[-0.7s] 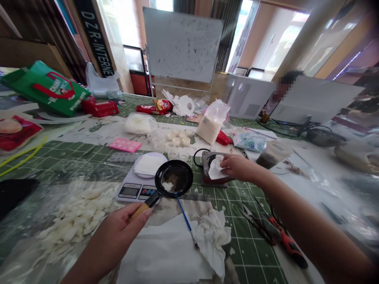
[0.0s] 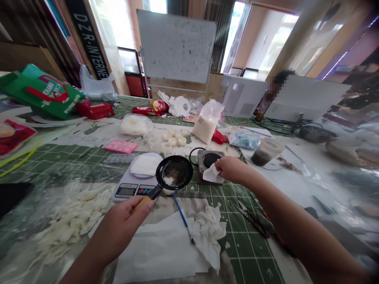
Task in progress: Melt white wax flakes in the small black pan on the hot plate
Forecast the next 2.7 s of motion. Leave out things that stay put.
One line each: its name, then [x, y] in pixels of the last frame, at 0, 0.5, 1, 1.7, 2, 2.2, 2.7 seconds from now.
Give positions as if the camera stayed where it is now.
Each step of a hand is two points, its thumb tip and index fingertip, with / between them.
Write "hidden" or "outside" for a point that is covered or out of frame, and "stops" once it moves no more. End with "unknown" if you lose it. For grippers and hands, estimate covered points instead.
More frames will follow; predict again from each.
small black pan with wooden handle: [174, 173] [184, 168] [182, 169] [183, 168] [188, 165] [200, 163] [217, 161]
crumpled white tissue: [213, 174] [235, 160] [229, 161] [230, 163] [233, 165] [238, 175] [228, 223]
left hand: [155, 201]/[151, 210] [166, 195]/[160, 206] [164, 199]/[157, 209] [165, 197]/[159, 208] [172, 191]/[165, 201] [183, 183]/[175, 196] [207, 172]/[198, 183]
right hand: [225, 173]/[219, 174] [244, 157]/[235, 153] [232, 163]/[224, 160] [237, 164]/[225, 163] [241, 167]/[233, 167] [247, 174]/[243, 176] [245, 244]/[229, 221]

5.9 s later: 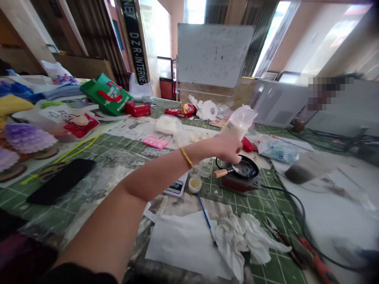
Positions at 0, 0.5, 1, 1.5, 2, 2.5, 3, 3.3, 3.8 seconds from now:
white plastic scoop: [149, 213] [149, 213] [140, 210] [146, 181] [144, 199] [132, 199] [139, 207] [132, 207] [131, 205]
handful of white wax flakes: [183, 171] [241, 167] stops
left hand: [236, 161]/[236, 158] [234, 156]/[233, 148] [115, 188]/[116, 183] [132, 186]/[140, 181] unknown

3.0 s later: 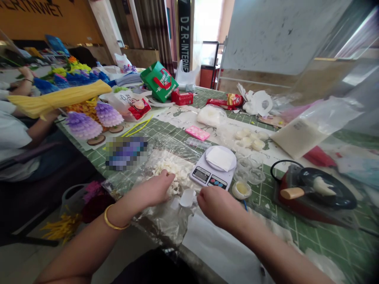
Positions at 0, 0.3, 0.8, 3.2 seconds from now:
white plastic scoop: [188, 198] [180, 194] [179, 192] [197, 201]
scoopful of white wax flakes: [174, 188] [175, 183] [178, 186] [350, 191]
left hand: [164, 196]/[174, 182] [170, 191]/[177, 180] [169, 189]/[170, 180] [192, 164]/[182, 160]
right hand: [202, 196]/[205, 208] [190, 194]/[189, 203] [195, 195]/[196, 205] [242, 237]/[236, 227]

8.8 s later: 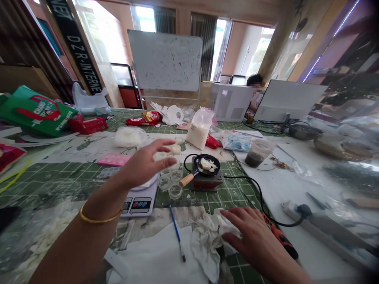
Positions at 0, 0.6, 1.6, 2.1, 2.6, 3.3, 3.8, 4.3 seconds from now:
crumpled white tissue: [228, 230] hidden [166, 150] [144, 176] [172, 199] [217, 237] stops
blue paintbrush: [176, 231] [176, 231] [176, 231] [185, 218] [255, 171] [215, 155] stops
left hand: [176, 159]/[177, 146] [200, 173]/[236, 195] [171, 150]/[174, 145] [142, 161]/[142, 172] unknown
right hand: [226, 231]/[220, 215] [232, 202]/[231, 196] [198, 231]/[194, 232] [190, 231]/[189, 237] [261, 183]/[249, 169] [217, 152]/[215, 153] [217, 154]/[215, 157] [218, 155]/[217, 158]

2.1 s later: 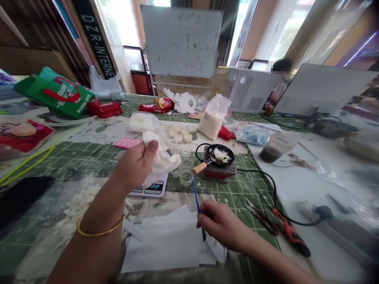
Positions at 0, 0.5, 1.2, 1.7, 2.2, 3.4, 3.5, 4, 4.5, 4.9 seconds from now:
crumpled white tissue: [159, 160] [186, 185] [228, 225] stops
blue paintbrush: [197, 204] [285, 163] [232, 145] [234, 148] [232, 147] [232, 147] [232, 148] [238, 146] [237, 147] [235, 150]
right hand: [201, 216]/[200, 221] [291, 177]/[276, 161] [235, 142]/[232, 143] [234, 144]/[231, 147] [235, 145]/[233, 148] [237, 143]/[234, 145] [237, 143]/[235, 145] [243, 142]/[240, 144] [242, 142]/[241, 145] [240, 144]/[239, 148]

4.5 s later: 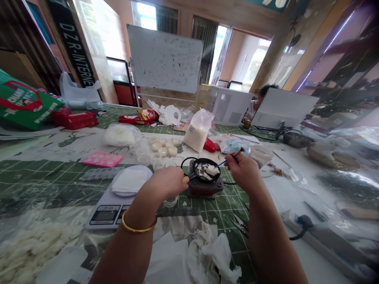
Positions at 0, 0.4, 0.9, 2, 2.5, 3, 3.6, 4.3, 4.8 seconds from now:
blue paintbrush: [223, 163] [221, 165] [216, 166] stops
right hand: [228, 157]/[226, 160] [226, 159]/[225, 163] [220, 162]/[218, 165] [219, 162]/[218, 165] [217, 163]/[215, 166] [219, 160]/[218, 164] [217, 161]/[215, 166] stops

